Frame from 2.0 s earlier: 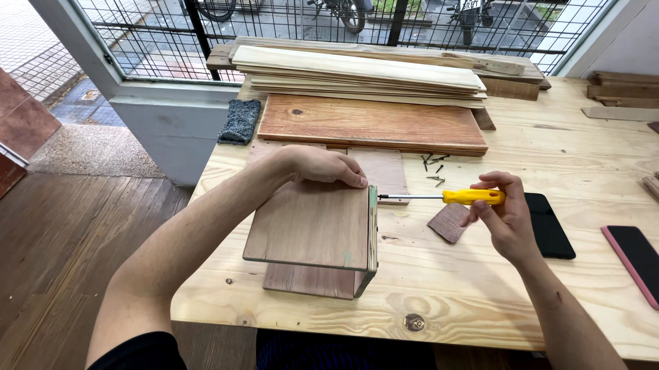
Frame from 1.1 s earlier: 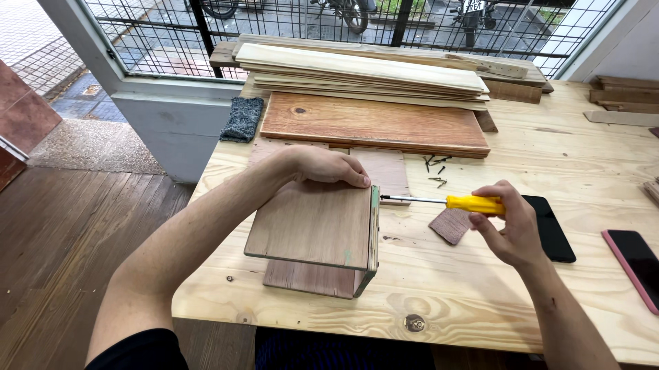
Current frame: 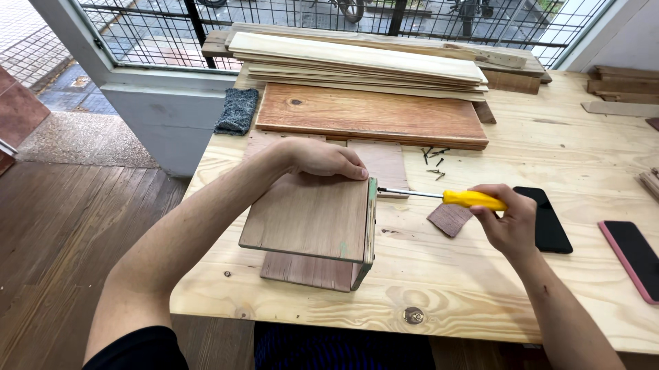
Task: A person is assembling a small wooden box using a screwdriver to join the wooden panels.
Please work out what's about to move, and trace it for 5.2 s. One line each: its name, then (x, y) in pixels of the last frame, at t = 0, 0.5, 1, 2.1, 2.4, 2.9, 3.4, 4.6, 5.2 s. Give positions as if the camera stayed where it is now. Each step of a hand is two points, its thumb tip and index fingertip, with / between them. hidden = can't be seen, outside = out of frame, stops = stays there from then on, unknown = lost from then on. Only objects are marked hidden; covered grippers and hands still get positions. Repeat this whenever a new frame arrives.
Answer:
yellow-handled screwdriver: (450, 197) (446, 199) (449, 195) (448, 198) (449, 198) (457, 177) (462, 178) (489, 187) (489, 187)
plywood panel with drilled holes: (380, 165) (380, 165) (380, 165) (380, 165) (380, 165) (380, 165) (380, 165) (380, 165) (379, 131)
left hand: (367, 175)/(366, 181) (368, 172)/(367, 187) (369, 175)/(368, 187) (369, 176)/(368, 187) (372, 176)/(370, 187) (363, 179)/(351, 187) (276, 180)/(304, 155) (320, 167)/(301, 166) (288, 197)/(270, 193)
right hand: (471, 204)/(475, 190) (479, 193)/(462, 194) (482, 193)/(472, 197) (473, 198)/(463, 195) (472, 193)/(454, 197) (474, 183)/(468, 174) (478, 188)/(472, 175) (376, 181)/(390, 158) (375, 161)/(386, 122)

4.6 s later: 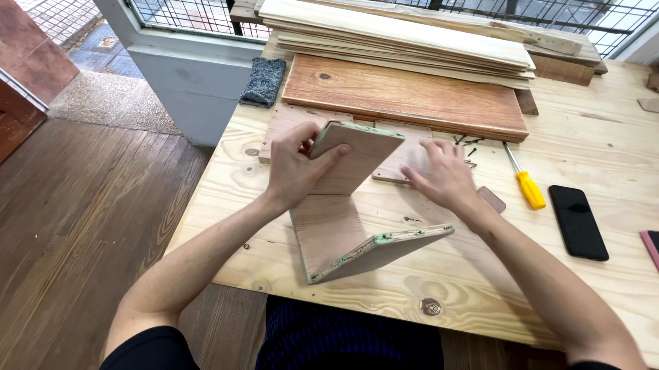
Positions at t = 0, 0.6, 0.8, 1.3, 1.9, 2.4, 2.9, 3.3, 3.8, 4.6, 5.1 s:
partly assembled wooden box: (345, 216) (346, 211) (360, 206) (392, 245) (424, 254) stops
plywood panel with drilled holes: (399, 160) (416, 117) (445, 100) (407, 169) (416, 179) (415, 183) (407, 175) (407, 171) (405, 163) stops
small dark screw: hidden hidden hidden hidden hidden hidden (516, 113) (502, 176) (504, 184) (505, 186) (509, 181)
left hand: (350, 150)/(330, 148) (314, 179)/(296, 174) (332, 183)/(315, 172) (395, 207)/(405, 186) (396, 234)/(421, 187) (411, 239)/(420, 190) (410, 222)/(432, 174) (405, 202)/(437, 170) (393, 187)/(439, 167) (402, 200)/(436, 166) (403, 199)/(438, 165)
right hand: (404, 169)/(421, 146) (406, 147)/(422, 106) (442, 135)/(451, 75) (407, 234)/(387, 160) (485, 154)/(481, 148) (459, 149)/(460, 149) (499, 121)/(498, 96) (481, 164)/(482, 150) (470, 173)/(469, 161) (461, 177)/(458, 173) (483, 146)/(477, 143)

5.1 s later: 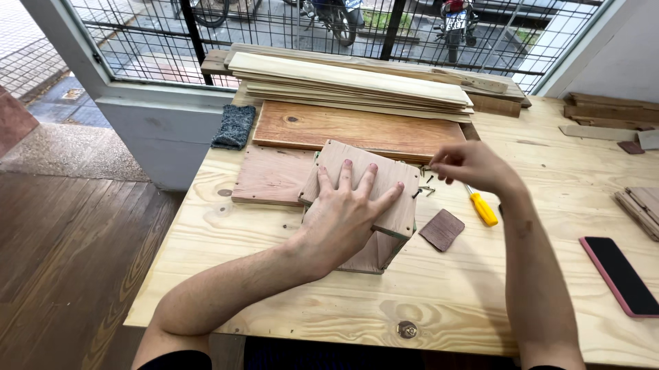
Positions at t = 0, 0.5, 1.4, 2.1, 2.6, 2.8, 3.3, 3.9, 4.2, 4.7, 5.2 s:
small dark screw: hidden hidden (446, 147) (419, 174) (417, 214) (414, 214) (421, 206) (419, 215) stops
left hand: (368, 223)/(395, 190) (372, 228)/(395, 190) (364, 252)/(384, 188) (357, 240)/(381, 180) (367, 238)/(373, 173) (366, 238)/(374, 172) (375, 223)/(379, 171) (370, 229)/(377, 171) (367, 233)/(375, 174) (363, 241)/(371, 176) (364, 240)/(374, 175)
right hand: (434, 171)/(429, 170) (427, 183)/(430, 178) (448, 151)/(445, 139) (421, 175)/(422, 161) (417, 214)/(417, 208) (416, 219)/(416, 214) (426, 209)/(422, 207) (423, 216)/(419, 217) (420, 222)/(416, 221) (416, 183)/(411, 179) (411, 185)/(407, 182)

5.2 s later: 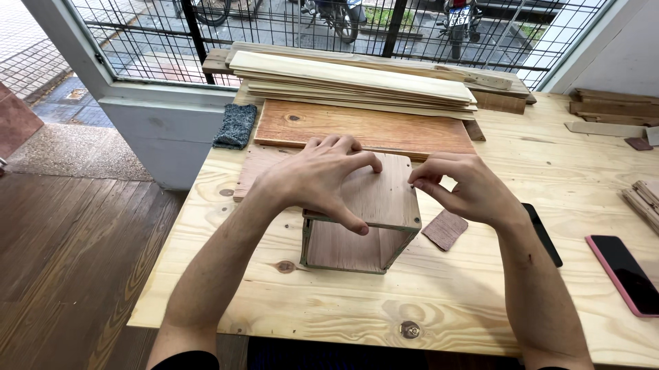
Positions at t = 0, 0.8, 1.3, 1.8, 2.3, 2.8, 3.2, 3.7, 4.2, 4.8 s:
yellow-handled screwdriver: (487, 206) (487, 206) (513, 165) hidden hidden hidden (514, 188) (513, 189) (514, 201) (568, 197)
left hand: (367, 241)/(377, 174) (364, 236)/(380, 174) (363, 232)/(377, 170) (362, 230)/(377, 168) (428, 215)/(422, 202) (426, 215)/(417, 212) (404, 226)/(409, 213) (395, 231)/(402, 213) (421, 225)/(411, 217) (422, 214)/(410, 212)
right hand: (414, 184)/(410, 181) (462, 170)/(468, 169) (497, 179)/(503, 175) (588, 64)/(585, 45) (543, 119)/(561, 80) (490, 120)/(492, 88) (511, 114)/(517, 85) (481, 118)/(481, 81) (465, 147)/(476, 103) (469, 137)/(492, 99)

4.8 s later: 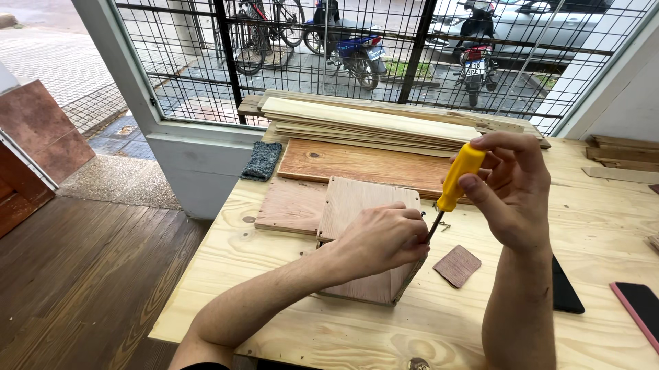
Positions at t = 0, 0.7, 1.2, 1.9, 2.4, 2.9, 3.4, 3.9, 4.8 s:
yellow-handled screwdriver: (448, 201) (445, 197) (463, 159) (460, 171) (452, 170) (451, 173) (449, 165) (455, 168) (457, 170)
partly assembled wooden box: (367, 282) (363, 269) stops
left hand: (427, 249)/(417, 246) (403, 268)/(404, 216) (399, 268)/(407, 217) (385, 266)/(402, 214) (387, 272)/(401, 214) stops
right hand: (463, 177)/(482, 146) (457, 177)/(482, 140) (478, 131)/(507, 105) (471, 149)/(502, 117) (477, 144)/(493, 109) (460, 152)/(483, 114) (463, 146)/(483, 106) (465, 143)/(492, 105) (475, 141)/(498, 106)

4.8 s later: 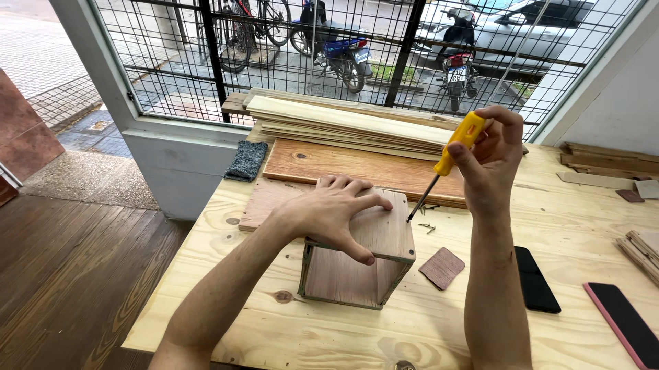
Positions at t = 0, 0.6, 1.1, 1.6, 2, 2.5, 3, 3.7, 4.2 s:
yellow-handled screwdriver: (443, 168) (438, 169) (435, 166) (438, 171) (434, 170) (437, 171) (434, 172) stops
right hand: (460, 139)/(483, 106) (457, 142)/(472, 108) (459, 139)/(469, 107) (455, 145)/(473, 113) (446, 145)/(470, 111) (460, 141)/(474, 112) (452, 145)/(467, 110) (449, 147)/(463, 115) (442, 152)/(468, 119)

